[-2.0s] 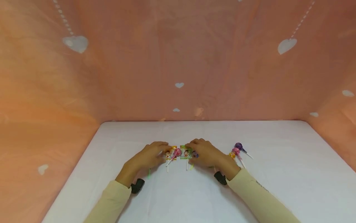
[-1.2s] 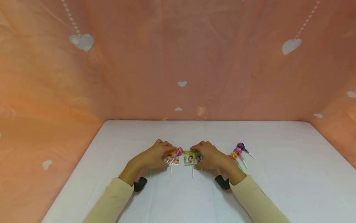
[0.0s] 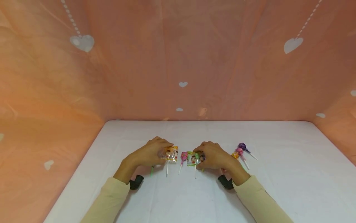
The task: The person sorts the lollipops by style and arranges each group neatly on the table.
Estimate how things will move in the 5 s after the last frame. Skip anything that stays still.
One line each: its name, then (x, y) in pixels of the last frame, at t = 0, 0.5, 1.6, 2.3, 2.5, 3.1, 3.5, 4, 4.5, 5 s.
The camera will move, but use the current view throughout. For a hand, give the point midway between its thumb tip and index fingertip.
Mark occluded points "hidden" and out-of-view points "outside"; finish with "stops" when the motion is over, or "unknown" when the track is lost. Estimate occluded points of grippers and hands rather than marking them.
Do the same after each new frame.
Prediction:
flat lollipop in orange packet: (170, 154) (169, 152) (169, 140) stops
left hand: (166, 154) (165, 153) (166, 141) (167, 138) stops

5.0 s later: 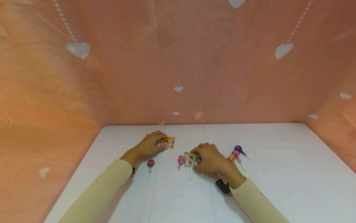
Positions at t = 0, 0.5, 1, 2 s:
flat lollipop in green packet: (192, 159) (192, 148) (193, 139) (187, 136)
right hand: (190, 162) (190, 150) (190, 140) (186, 138)

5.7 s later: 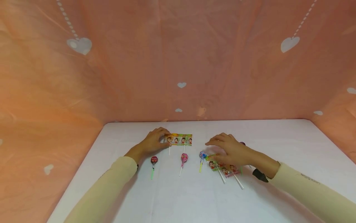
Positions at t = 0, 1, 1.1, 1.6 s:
right hand: (206, 152) (213, 164) stops

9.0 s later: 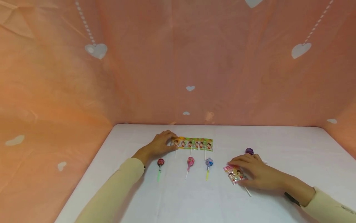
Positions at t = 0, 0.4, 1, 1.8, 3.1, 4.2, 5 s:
flat lollipop in pink packet: (235, 173) (235, 174) (236, 174) (237, 172) (225, 153) (216, 143) (219, 143)
right hand: (231, 173) (235, 173) (234, 175) (235, 173) (224, 154) (215, 144) (217, 144)

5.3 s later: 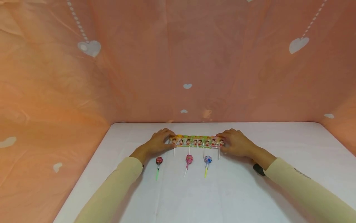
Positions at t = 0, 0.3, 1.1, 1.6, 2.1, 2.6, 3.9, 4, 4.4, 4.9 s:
round red lollipop with green stick: (159, 160) (159, 160) (159, 160) (159, 160) (159, 160) hidden (161, 161) (162, 161) (168, 159) (168, 161)
left hand: (174, 141) (174, 141) (174, 141) (175, 141) (169, 138) (166, 154) (159, 162) (160, 162) (166, 161) (167, 163)
right hand: (217, 142) (217, 143) (216, 144) (216, 141) (211, 145) (186, 154) (186, 163) stops

